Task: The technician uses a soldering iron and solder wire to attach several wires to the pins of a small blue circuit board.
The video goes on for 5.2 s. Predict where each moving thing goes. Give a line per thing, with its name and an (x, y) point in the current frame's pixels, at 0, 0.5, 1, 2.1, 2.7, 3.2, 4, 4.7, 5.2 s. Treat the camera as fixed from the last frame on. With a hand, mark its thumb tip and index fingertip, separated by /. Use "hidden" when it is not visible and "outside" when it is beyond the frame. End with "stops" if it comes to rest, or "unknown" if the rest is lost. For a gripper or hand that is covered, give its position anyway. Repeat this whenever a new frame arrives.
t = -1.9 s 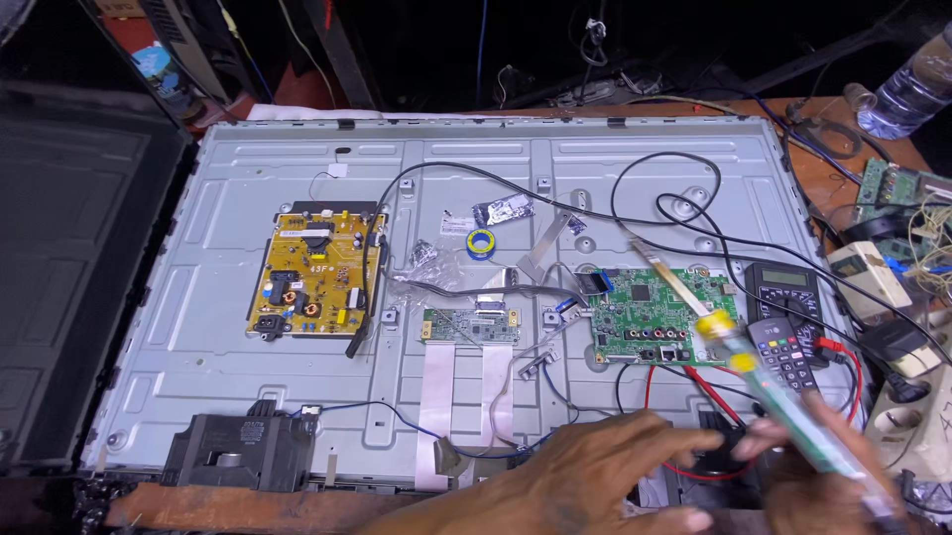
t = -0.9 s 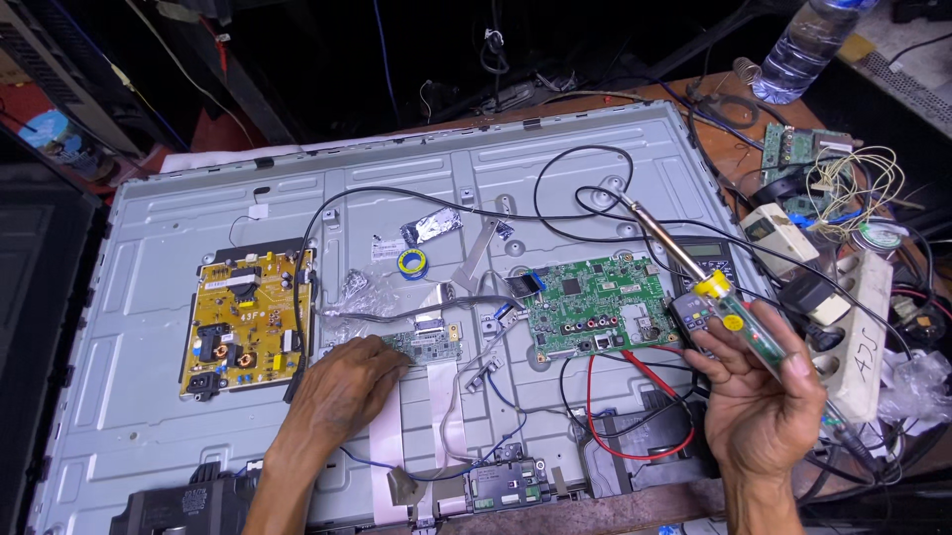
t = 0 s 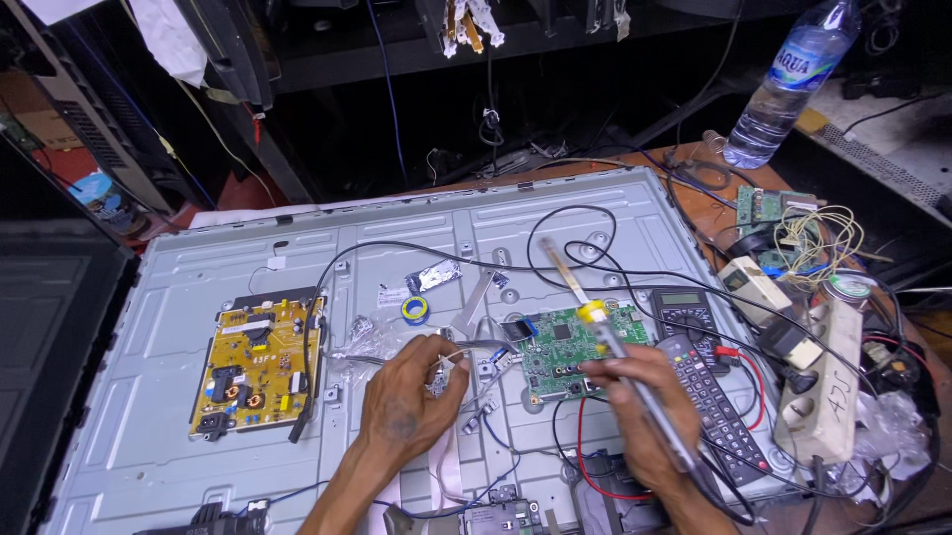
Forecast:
soldering iron with yellow collar: (604, 333) (548, 344) (522, 347) (518, 342) (515, 347) (574, 333) (505, 324) (519, 341) (509, 340)
blue and yellow solder spool: (415, 309) (415, 309) (415, 309) (415, 309) (415, 309) (416, 303) (473, 385) (484, 398) (488, 411)
short thin white wire: (449, 358) (456, 376) hidden (491, 401) (490, 397) hidden hidden hidden hidden
left hand: (463, 363)/(456, 366) (467, 387)/(460, 386) (504, 422)/(475, 378) (491, 411)/(483, 408) (489, 401)/(486, 400) (418, 320)/(421, 320) (468, 428)/(469, 415) (485, 436)/(481, 431) (483, 447)/(481, 443)
right hand: (614, 389)/(607, 371) (537, 404)/(556, 381) (517, 403)/(530, 379) (511, 410)/(520, 375) (511, 406)/(519, 376) (579, 396)/(580, 368) (480, 402)/(492, 363) (510, 401)/(514, 382) (501, 412)/(509, 380)

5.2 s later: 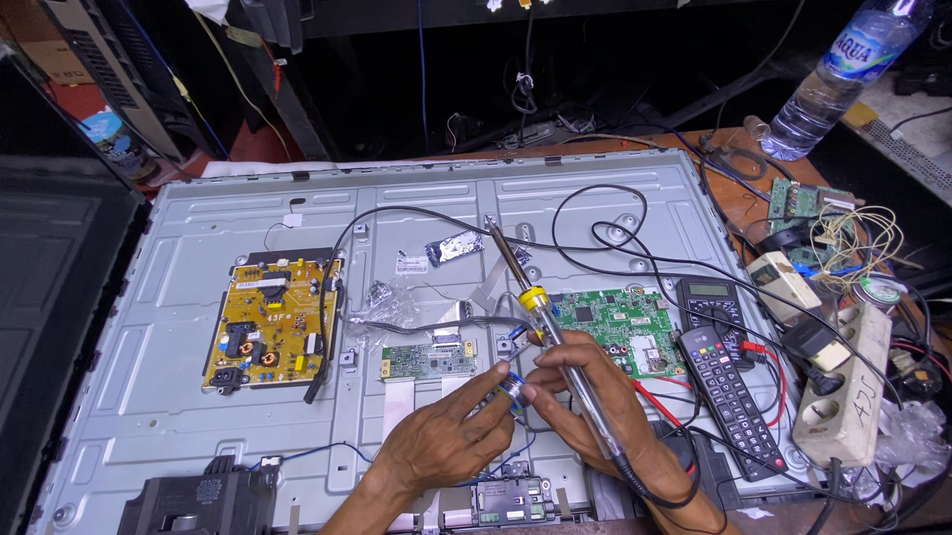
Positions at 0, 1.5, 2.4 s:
blue and yellow solder spool: (515, 389) (513, 354) (527, 376)
left hand: (509, 425)/(506, 422) (515, 390)/(512, 382) (520, 379)/(518, 373)
right hand: (531, 392)/(543, 361) (541, 357)/(539, 341) (534, 367)/(544, 346)

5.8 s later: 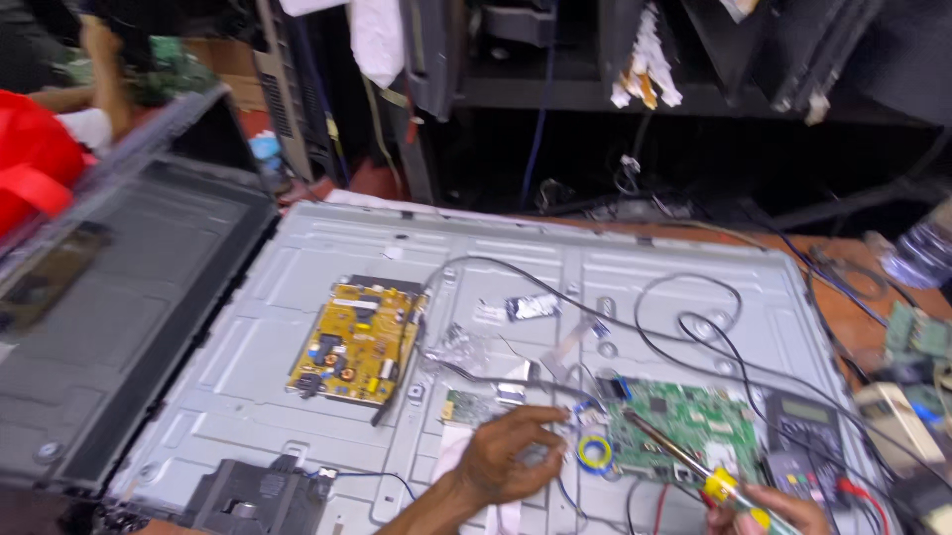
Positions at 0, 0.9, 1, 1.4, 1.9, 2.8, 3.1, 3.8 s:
soldering iron with yellow collar: hidden outside outside outside (774, 524) (750, 533) stops
left hand: (562, 449)/(560, 443) (577, 457)/(571, 456) (578, 459)/(571, 459) (581, 461)/(577, 456) (576, 458)/(566, 454) (580, 464)/(577, 460) stops

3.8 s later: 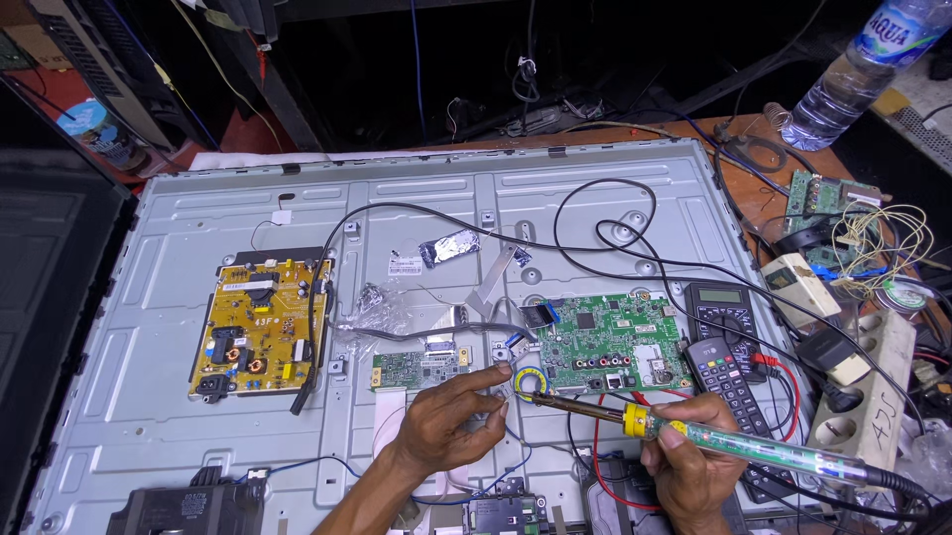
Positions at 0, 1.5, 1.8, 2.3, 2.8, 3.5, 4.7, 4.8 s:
right hand: (669, 429)/(663, 416) (668, 424)/(661, 412) (669, 425)/(666, 414) (669, 423)/(667, 412) (670, 423)/(664, 412) (673, 423)/(667, 412) (671, 412)/(663, 405) (672, 410)/(663, 404)

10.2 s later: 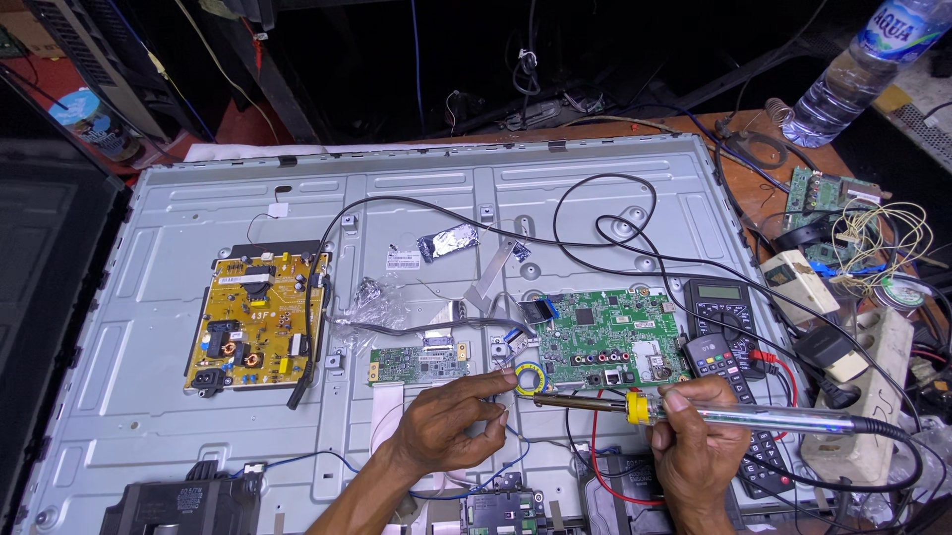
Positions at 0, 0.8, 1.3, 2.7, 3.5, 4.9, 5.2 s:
right hand: (674, 396)/(672, 399) (674, 396)/(672, 400) (675, 396)/(670, 400) (667, 422)/(666, 399) (671, 415)/(668, 397) stops

